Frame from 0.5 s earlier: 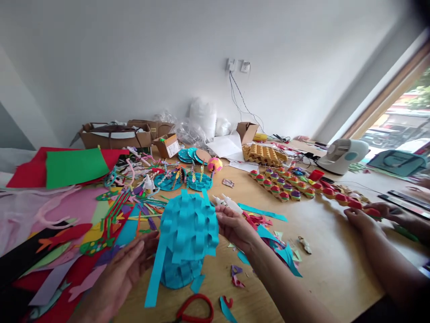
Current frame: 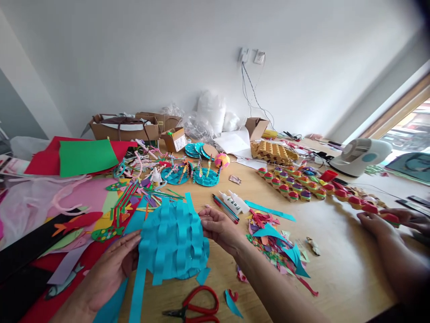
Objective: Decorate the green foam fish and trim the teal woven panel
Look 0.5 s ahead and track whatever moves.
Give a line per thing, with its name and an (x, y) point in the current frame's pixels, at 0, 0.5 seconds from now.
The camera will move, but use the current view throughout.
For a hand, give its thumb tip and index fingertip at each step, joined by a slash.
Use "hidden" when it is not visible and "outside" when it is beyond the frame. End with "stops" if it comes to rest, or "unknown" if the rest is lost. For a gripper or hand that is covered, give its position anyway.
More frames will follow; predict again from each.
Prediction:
teal woven panel with loose strip ends: (172, 239) (163, 249)
left hand: (141, 239)/(142, 231) (139, 260)/(137, 248)
right hand: (202, 221)/(202, 215) (212, 226)/(212, 223)

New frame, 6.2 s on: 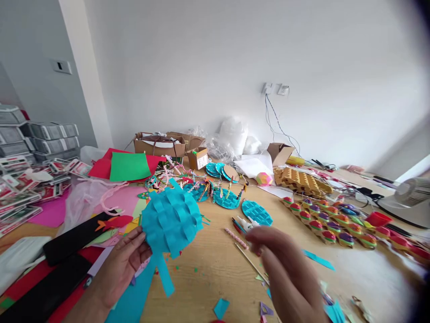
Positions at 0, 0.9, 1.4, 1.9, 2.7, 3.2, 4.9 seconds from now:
teal woven panel with loose strip ends: (171, 220) (184, 230) (181, 239) (179, 236) (164, 229) (161, 230) (178, 227)
left hand: (151, 235)/(150, 226) (153, 228)/(153, 214) (153, 226)/(149, 216) (154, 227)/(159, 223) (141, 237)/(138, 229) (138, 238)/(134, 230) (159, 245)/(157, 245)
right hand: (244, 244)/(238, 236) (212, 221)/(212, 230) (205, 232)/(203, 236) (208, 228)/(208, 236) unknown

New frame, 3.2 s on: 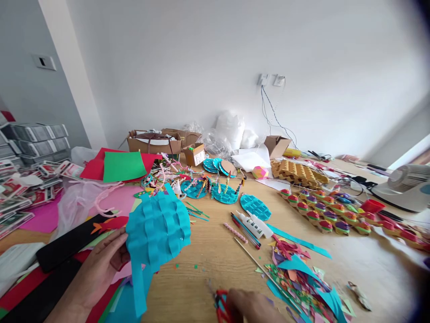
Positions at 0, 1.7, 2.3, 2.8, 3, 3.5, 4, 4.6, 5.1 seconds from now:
teal woven panel with loose strip ends: (158, 230) (175, 226) (182, 211) (182, 213) stops
red-handled scissors: hidden (215, 226) (217, 226) (218, 229) (220, 228) (219, 233) stops
left hand: (134, 240)/(129, 232) (156, 246)/(154, 246) (158, 253)/(157, 242) (164, 252)/(156, 243) (158, 241)/(162, 236) (159, 226)/(161, 219) (158, 228)/(158, 221) (158, 231)/(157, 226) (157, 230)/(161, 224)

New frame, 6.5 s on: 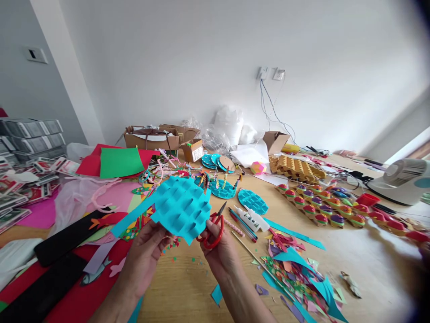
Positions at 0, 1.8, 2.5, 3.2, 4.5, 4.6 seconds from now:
teal woven panel with loose strip ends: (181, 208) (171, 208) (165, 200) (180, 203) (185, 199) (179, 198)
red-handled scissors: (214, 229) (200, 234) (218, 223) (222, 225) (219, 222) (216, 224)
right hand: (207, 220)/(208, 224) (194, 226)/(194, 229) (206, 219)/(210, 213) (209, 219)/(213, 218) (209, 217)/(212, 216) (207, 218)/(209, 218)

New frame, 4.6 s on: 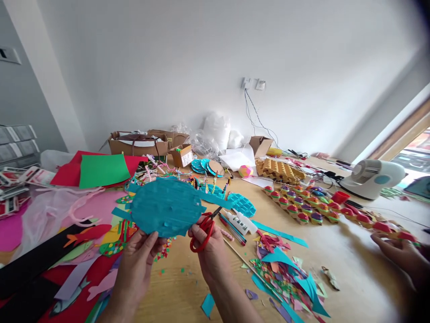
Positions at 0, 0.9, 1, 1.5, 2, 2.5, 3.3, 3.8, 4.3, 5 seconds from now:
teal woven panel with loose strip ends: (166, 206) (151, 211) (153, 214) (158, 219) (159, 221) (158, 221) (159, 226) (157, 228) (154, 231) (142, 226)
red-handled scissors: (204, 231) (207, 248) (205, 246) (199, 243) (199, 243) (199, 247) (199, 250) (200, 254) (205, 263) (207, 269)
left hand: (162, 233)/(156, 229) (156, 246)/(155, 240) (158, 248)/(157, 242) (165, 246)/(162, 246) (164, 249)/(161, 246) (165, 250)/(158, 247) (167, 254)/(159, 249) unknown
right hand: (195, 225)/(197, 225) (202, 243)/(206, 251) (200, 241)/(203, 247) (196, 238)/(200, 243) (196, 239)/(202, 245) (199, 243)/(203, 253) (199, 248)/(202, 256) (199, 252)/(203, 262) (198, 259)/(203, 267) (207, 270)/(204, 263)

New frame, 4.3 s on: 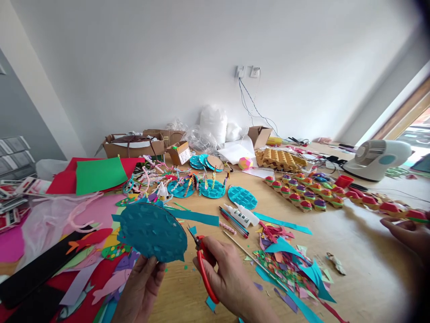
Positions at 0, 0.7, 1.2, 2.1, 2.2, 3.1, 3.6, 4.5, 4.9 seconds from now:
teal woven panel with loose strip ends: (153, 231) (138, 229) (169, 224) (152, 224) (152, 224) (142, 221) (141, 222) (124, 216) (123, 218)
red-handled scissors: (204, 260) (207, 265) (209, 275) hidden hidden hidden hidden hidden (221, 259)
left hand: (160, 256)/(153, 251) (148, 259)/(144, 251) (170, 255)/(167, 248) (155, 258)/(152, 252) (155, 258)/(152, 252) (151, 254)/(147, 249) (149, 255)/(146, 248) (139, 248)/(135, 245) (135, 251)/(132, 248)
right hand: (196, 257)/(202, 264) (207, 267)/(205, 259) (209, 279)/(208, 265) (207, 265)/(202, 266) (207, 265)/(203, 268) (209, 265)/(204, 269) (209, 266)/(204, 269) (207, 274)/(204, 278) (190, 264)/(187, 265)

